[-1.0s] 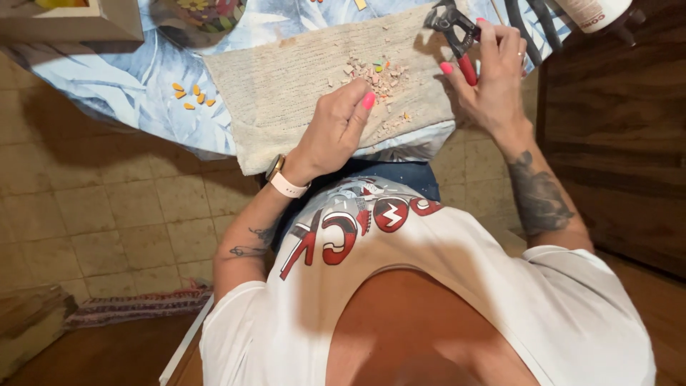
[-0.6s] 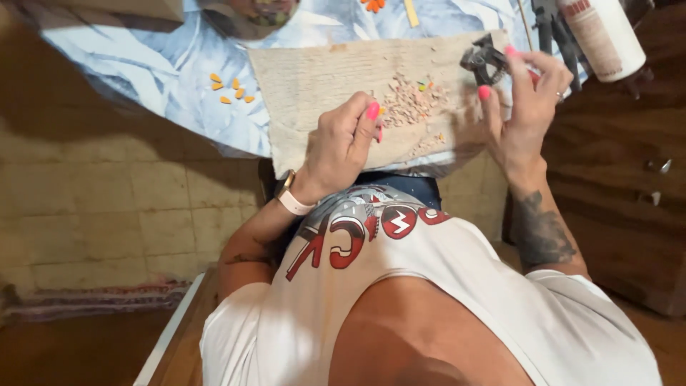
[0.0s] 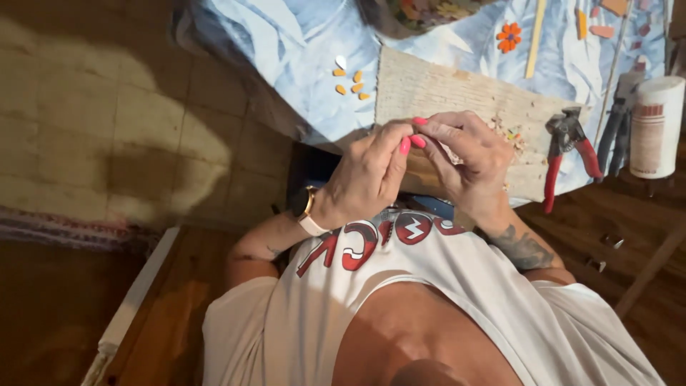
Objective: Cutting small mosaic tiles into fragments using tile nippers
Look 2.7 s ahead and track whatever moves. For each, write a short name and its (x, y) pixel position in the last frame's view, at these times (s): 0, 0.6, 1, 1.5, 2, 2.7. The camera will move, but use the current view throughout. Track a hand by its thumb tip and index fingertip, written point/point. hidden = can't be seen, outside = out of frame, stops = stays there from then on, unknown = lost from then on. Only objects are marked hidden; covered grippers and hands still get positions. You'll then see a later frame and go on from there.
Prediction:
orange tile piece with tan back: hidden hidden (323, 84) (450, 163) (498, 118) (544, 74)
left hand: (408, 138)/(419, 129) (314, 95)/(329, 90) (325, 93)/(331, 92) (462, 205)/(458, 195) (532, 238)/(543, 226) (538, 74)/(544, 64)
right hand: (417, 138)/(418, 129) (361, 54)/(355, 39) (400, 67)/(403, 41) (441, 196)/(435, 181) (536, 213)/(537, 207) (593, 191)/(592, 187)

